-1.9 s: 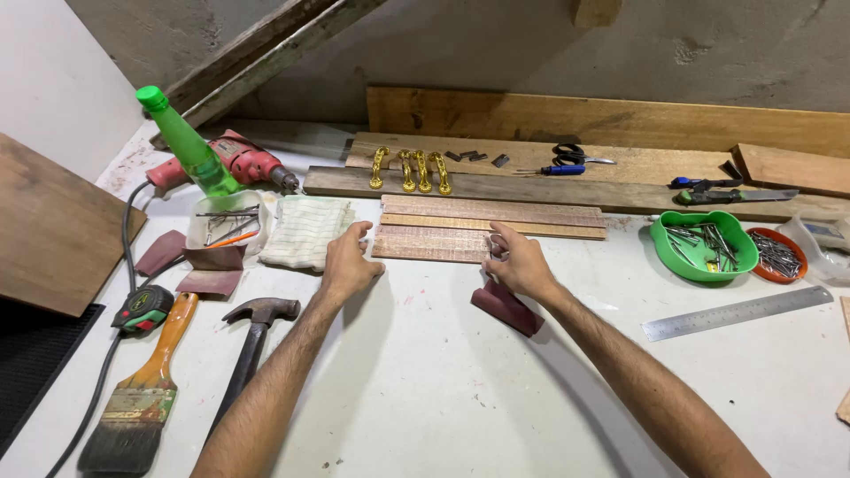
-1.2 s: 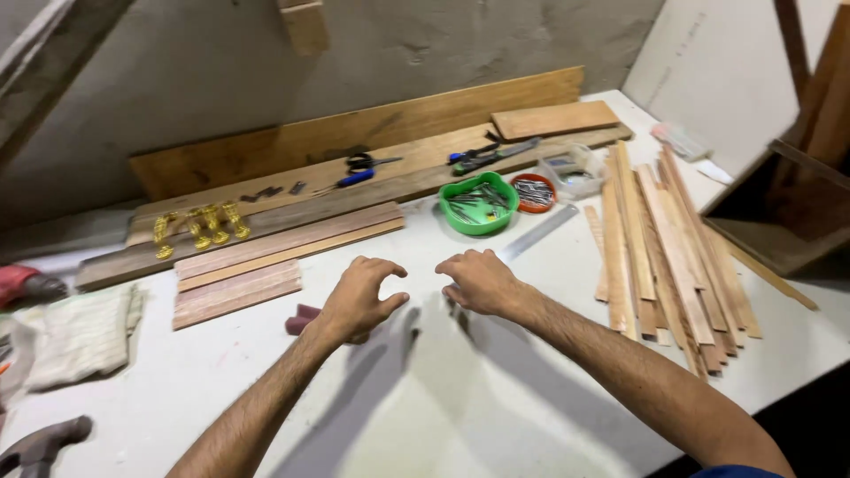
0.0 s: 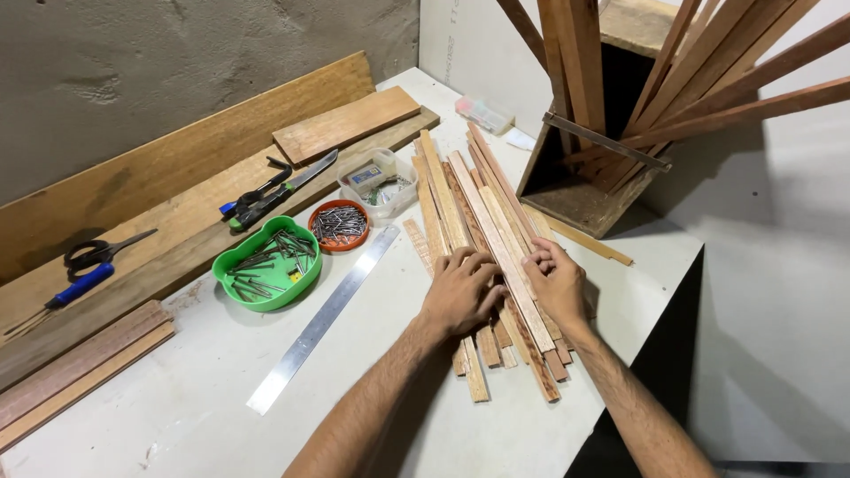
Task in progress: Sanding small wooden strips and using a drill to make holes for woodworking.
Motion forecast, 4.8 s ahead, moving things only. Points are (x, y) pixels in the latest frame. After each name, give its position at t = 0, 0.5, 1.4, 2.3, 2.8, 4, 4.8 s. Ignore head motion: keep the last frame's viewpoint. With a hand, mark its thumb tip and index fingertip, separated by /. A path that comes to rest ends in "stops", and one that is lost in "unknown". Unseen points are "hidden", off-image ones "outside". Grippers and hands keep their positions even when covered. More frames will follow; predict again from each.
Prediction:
short reddish wooden strip: hidden hidden hidden (550, 243) (550, 243) (546, 246) (534, 269)
right hand: (526, 261)/(533, 240) (525, 259)/(526, 242) (509, 270)/(513, 257) (502, 280)/(513, 265) (509, 279)/(504, 272) (555, 248)/(552, 237) (529, 240)/(518, 235)

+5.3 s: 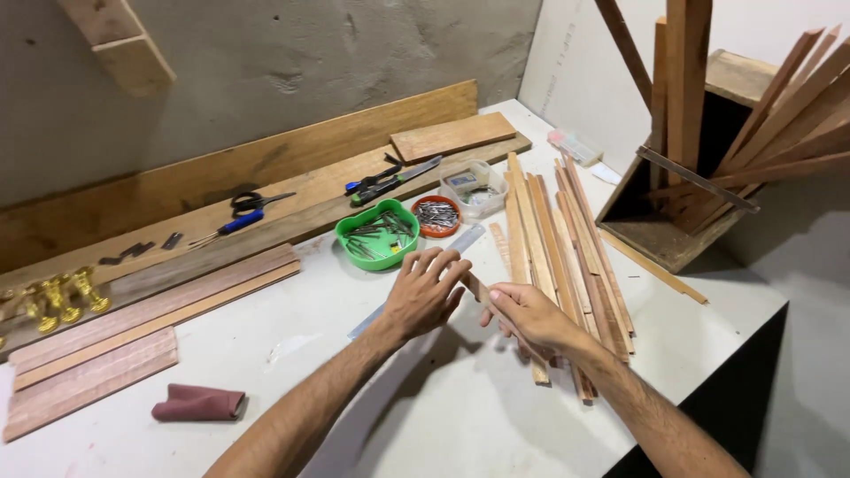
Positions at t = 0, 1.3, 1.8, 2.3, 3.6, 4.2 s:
folded maroon sandpaper: (199, 402) (170, 430) (216, 454) outside outside (123, 476)
short reddish wooden strip: (499, 313) outside (181, 471) outside outside outside
left hand: (458, 291)/(466, 264) outside outside outside outside outside
right hand: (492, 293)/(489, 314) (183, 434)/(176, 398) (244, 449)/(229, 438) outside/(168, 470) outside (125, 458)/(128, 450)

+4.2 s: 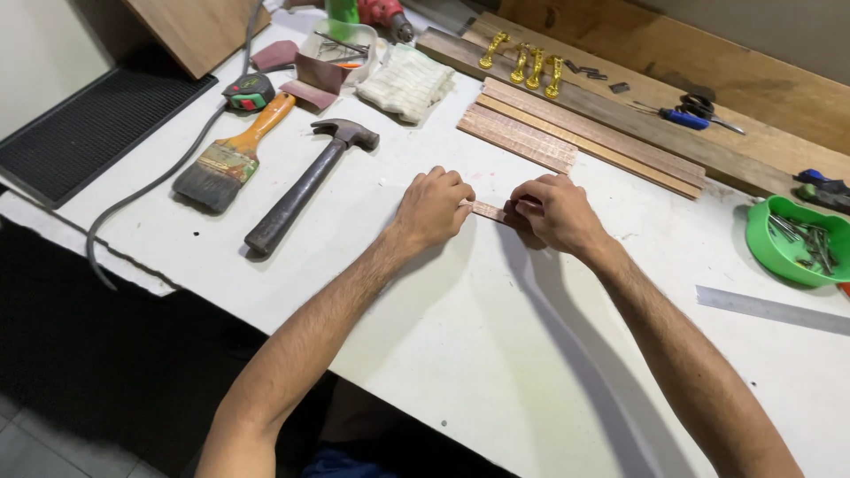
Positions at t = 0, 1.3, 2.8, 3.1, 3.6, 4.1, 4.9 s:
folded maroon sandpaper: (521, 218) (429, 192) (439, 194) (449, 208) (512, 230) (568, 269) (563, 228)
short reddish wooden strip: (483, 210) (390, 179) (410, 202) (416, 212) (482, 233) (512, 250) (473, 196)
left hand: (469, 207)/(467, 204) (385, 180)/(390, 171) (412, 188)/(412, 170) (417, 200)/(421, 197) (462, 233)/(465, 211) (465, 239)/(461, 231) (439, 196)/(445, 192)
right hand: (517, 207)/(515, 203) (424, 189)/(422, 187) (432, 196)/(430, 187) (443, 207)/(442, 195) (510, 226)/(506, 214) (570, 261)/(563, 251) (548, 223)/(549, 206)

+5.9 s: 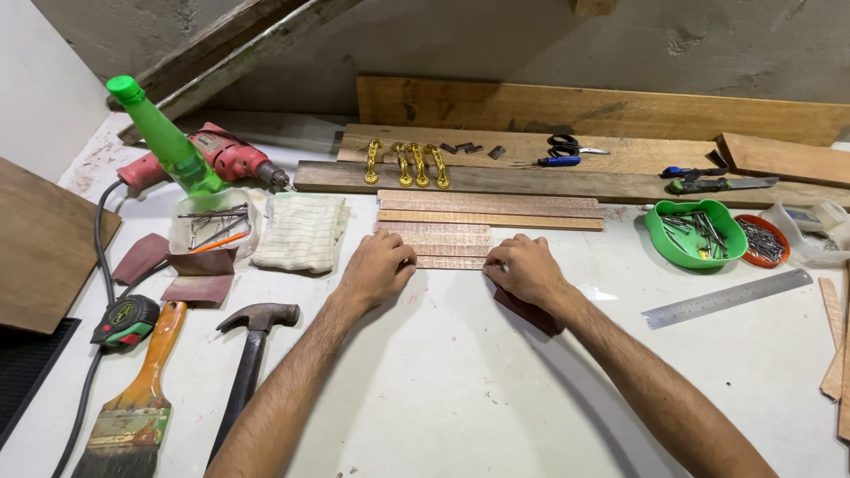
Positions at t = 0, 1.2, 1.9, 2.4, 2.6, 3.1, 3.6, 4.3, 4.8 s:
left hand: (413, 267)/(408, 265) (653, 366)/(659, 357) outside outside outside outside outside outside outside
right hand: (487, 274)/(491, 268) (697, 386)/(702, 343) outside outside outside outside outside outside outside

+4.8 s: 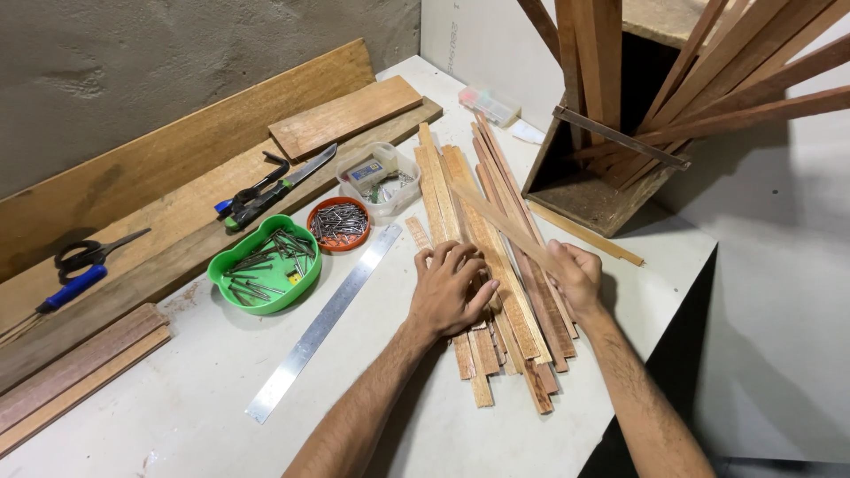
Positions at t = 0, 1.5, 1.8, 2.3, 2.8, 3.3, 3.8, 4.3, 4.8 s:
light tan wooden strip: (515, 232) outside outside outside outside outside outside outside outside
left hand: (494, 286)/(480, 271) outside outside outside outside outside outside outside outside
right hand: (559, 244)/(544, 260) (264, 452)/(289, 432) outside outside outside outside outside outside outside

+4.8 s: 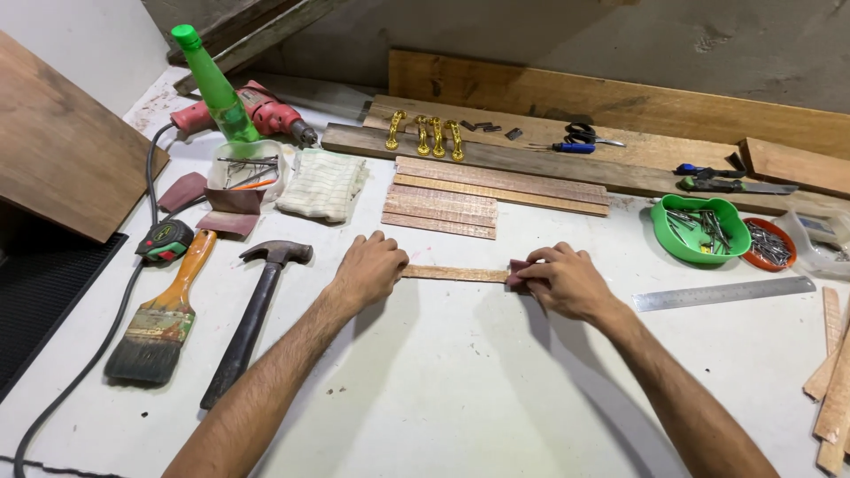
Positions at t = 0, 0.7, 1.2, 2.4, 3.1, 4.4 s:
folded maroon sandpaper: (521, 276) (410, 267) (404, 274) (375, 276) (509, 280) (374, 271)
light tan wooden strip: (456, 274) (432, 274) (406, 283) (427, 284) (466, 292) (429, 281)
left hand: (394, 271)/(396, 266) (395, 280)/(392, 274) (382, 281)/(379, 277) (361, 282)/(365, 249) (411, 290)/(415, 285) (364, 281)/(363, 252)
right hand: (530, 286)/(519, 276) (415, 282)/(407, 269) (416, 286)/(405, 273) (385, 288)/(375, 274) (518, 298)/(511, 280) (384, 286)/(373, 272)

